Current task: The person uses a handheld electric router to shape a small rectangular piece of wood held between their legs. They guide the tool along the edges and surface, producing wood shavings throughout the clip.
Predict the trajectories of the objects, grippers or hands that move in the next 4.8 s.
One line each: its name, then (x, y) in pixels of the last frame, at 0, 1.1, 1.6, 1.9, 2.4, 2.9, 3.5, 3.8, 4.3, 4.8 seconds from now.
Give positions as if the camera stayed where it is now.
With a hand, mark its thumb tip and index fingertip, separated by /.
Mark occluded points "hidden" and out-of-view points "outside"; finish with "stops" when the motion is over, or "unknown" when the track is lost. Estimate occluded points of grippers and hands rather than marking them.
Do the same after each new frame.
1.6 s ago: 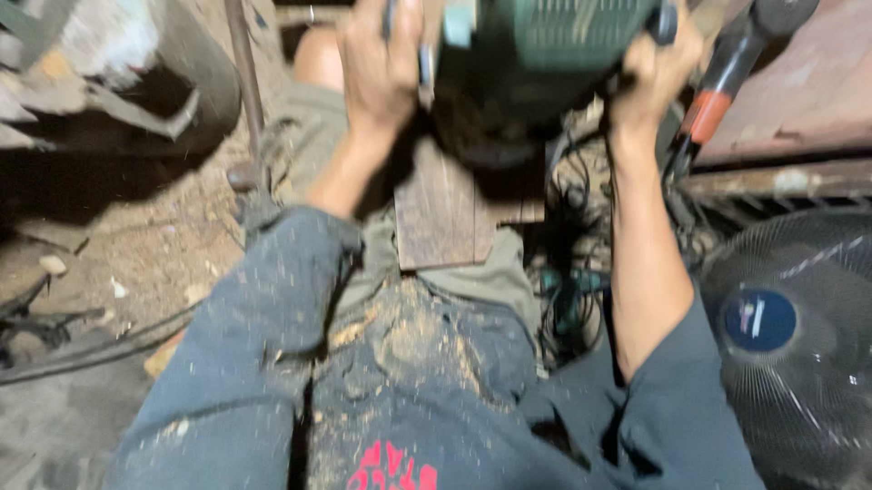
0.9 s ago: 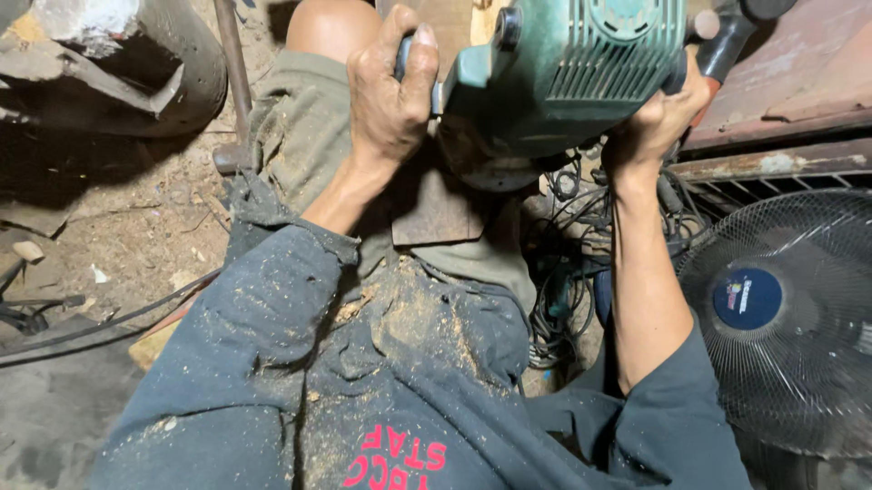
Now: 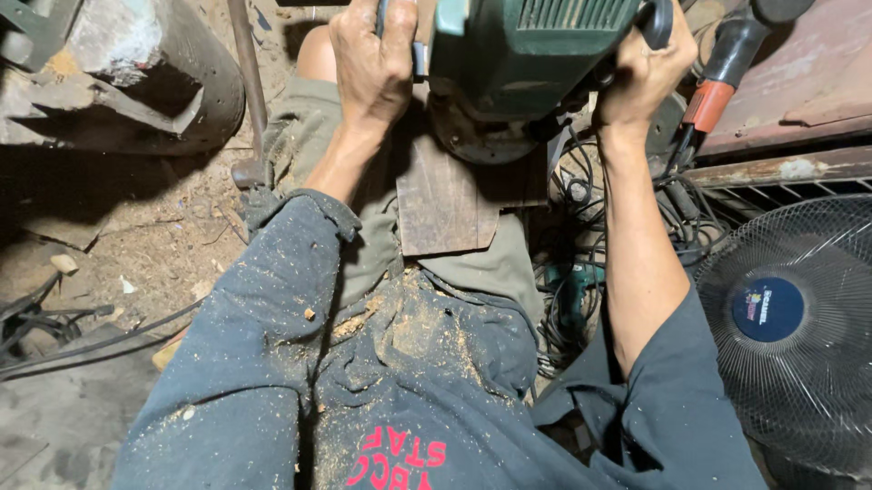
green electric router: (529, 57) (536, 64) (524, 74) (525, 65) (522, 58) (524, 32) (515, 44) (525, 45) (528, 60) (530, 69)
left hand: outside/(399, 10) (419, 27)/(420, 40) (409, 11)/(407, 31) (410, 4)/(408, 16) outside (504, 166)/(491, 156) (410, 150)/(403, 142) (377, 5)/(393, 1) (412, 29)/(406, 40) (413, 33)/(410, 48)
right hand: (641, 25)/(644, 43) (636, 43)/(622, 51) (636, 52)/(636, 77) (633, 39)/(633, 48) (623, 39)/(631, 58) (616, 43)/(624, 56) (605, 48)/(621, 64) (623, 45)/(627, 64) (616, 57)/(615, 68) (626, 64)/(624, 82)

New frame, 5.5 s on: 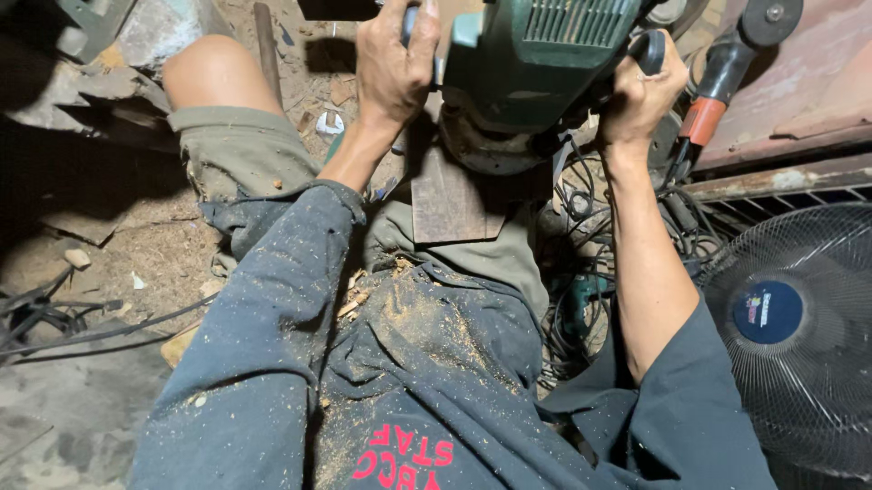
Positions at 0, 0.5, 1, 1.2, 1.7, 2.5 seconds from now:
green electric router: (531, 68) (534, 61) (534, 48) (535, 42) (537, 68) (534, 59)
left hand: (429, 3)/outside (427, 1)/outside outside outside (426, 22)/(423, 35) (428, 4)/(424, 19)
right hand: (638, 50)/(639, 74) (638, 44)/(633, 54) (631, 37)/(637, 57) (627, 34)/(640, 54) (641, 73)/(637, 80) (629, 60)/(633, 76)

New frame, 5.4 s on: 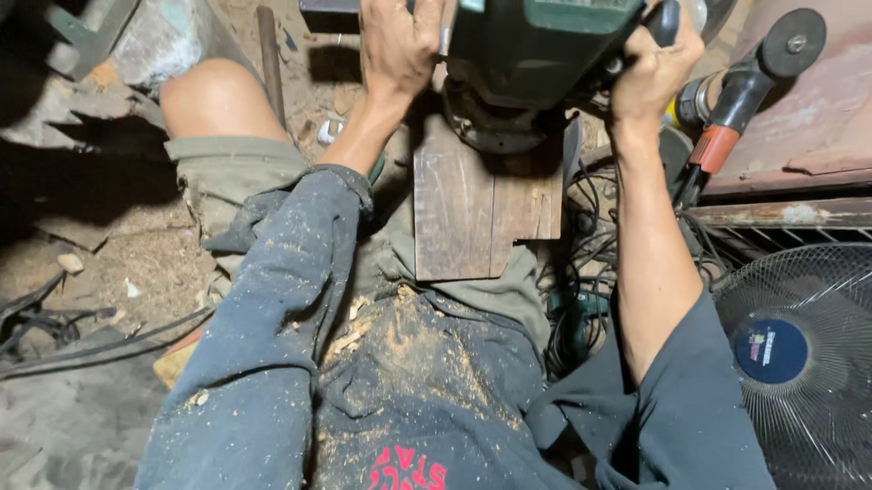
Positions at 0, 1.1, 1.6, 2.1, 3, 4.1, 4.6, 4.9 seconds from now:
green electric router: (534, 49) (543, 68) (542, 59) (539, 50) (565, 102) (570, 110) (560, 94) (538, 79)
right hand: (642, 25)/(643, 31) (643, 57)/(641, 80) (646, 49)/(647, 73) (648, 30)/(648, 42) (653, 87)/(638, 96) (661, 114)/(647, 126) (667, 81)/(664, 93) (661, 52)/(672, 70)

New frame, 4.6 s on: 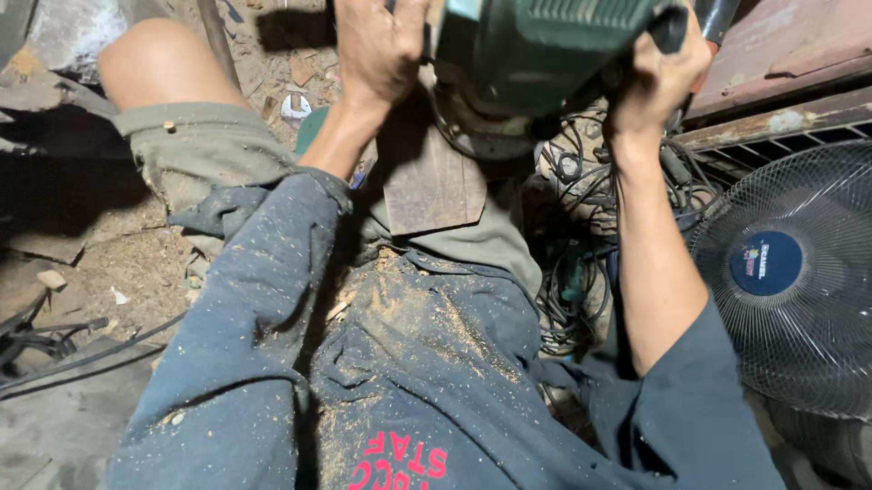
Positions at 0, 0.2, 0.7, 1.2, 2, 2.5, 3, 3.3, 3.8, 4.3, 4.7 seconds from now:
green electric router: (534, 52) (509, 35) (521, 56) (530, 65) (540, 69) (521, 64) (506, 58) (530, 64) (527, 56) (506, 58) (514, 75)
right hand: (653, 26)/(650, 39) outside/(659, 9) (626, 40)/(635, 52) (633, 53)/(618, 65) (628, 71)/(619, 80) (632, 52)/(625, 61) (623, 28)/(627, 47) (622, 49)/(617, 59) (634, 37)/(627, 48) (613, 41)/(623, 59) (611, 68)/(616, 70)

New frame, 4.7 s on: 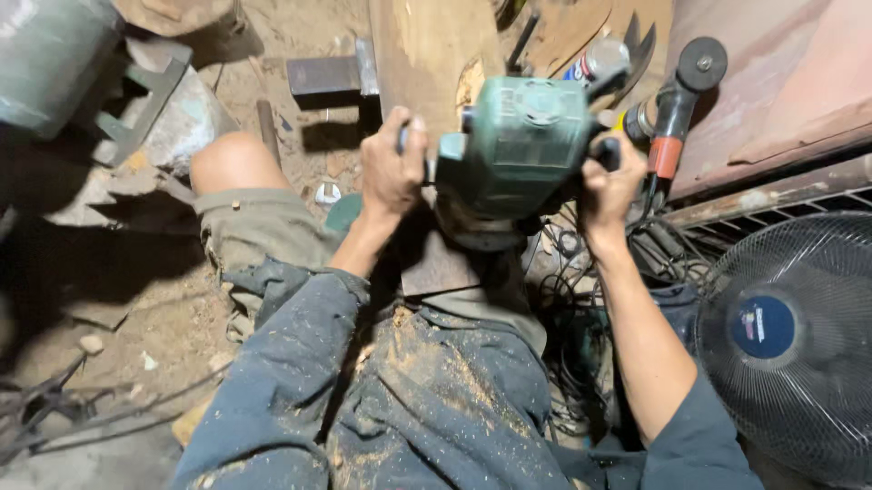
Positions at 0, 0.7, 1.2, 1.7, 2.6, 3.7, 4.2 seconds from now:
green electric router: (512, 152) (528, 148) (532, 151) (531, 151) (535, 161) (534, 164) (533, 169)
left hand: (416, 114)/(417, 124) (430, 104)/(427, 116) (432, 106)/(430, 116) (432, 108)/(433, 116) (434, 120)/(436, 124) (432, 125)/(430, 132) (432, 121)/(429, 132)
right hand: (592, 146)/(597, 148) (597, 153)/(606, 167) (599, 150)/(605, 164) (598, 157)/(603, 165) (600, 164)/(599, 171) (594, 161)/(596, 164) (600, 160)/(599, 164)

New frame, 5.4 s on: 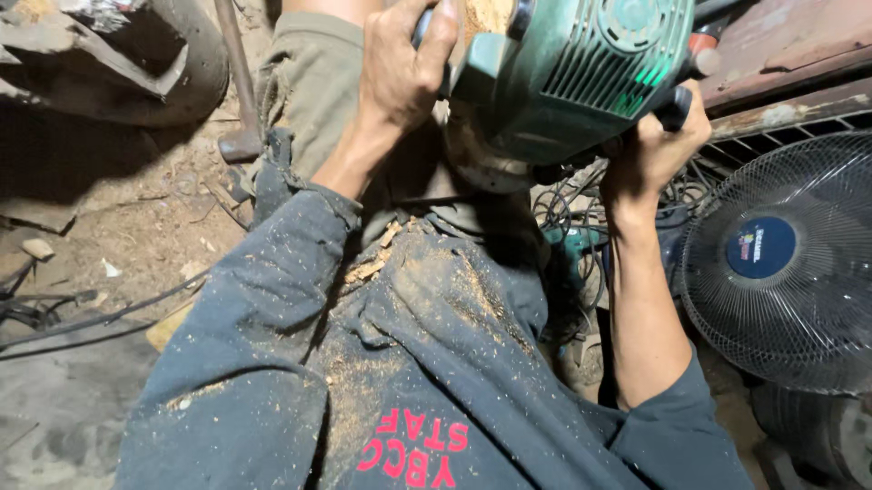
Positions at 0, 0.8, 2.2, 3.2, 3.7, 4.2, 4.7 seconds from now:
green electric router: (570, 87) (562, 93) (544, 63) (587, 44) (579, 30) (586, 62) (581, 64)
left hand: (446, 9)/(451, 6) (446, 19)/(450, 14) outside outside/(444, 2) outside outside/(448, 6) outside/(453, 7)
right hand: (644, 98)/(646, 108) (637, 93)/(640, 110) (656, 55)/(654, 68) (673, 24)/(655, 39) (668, 27)/(654, 27) (672, 51)/(655, 64) (657, 72)/(661, 90)

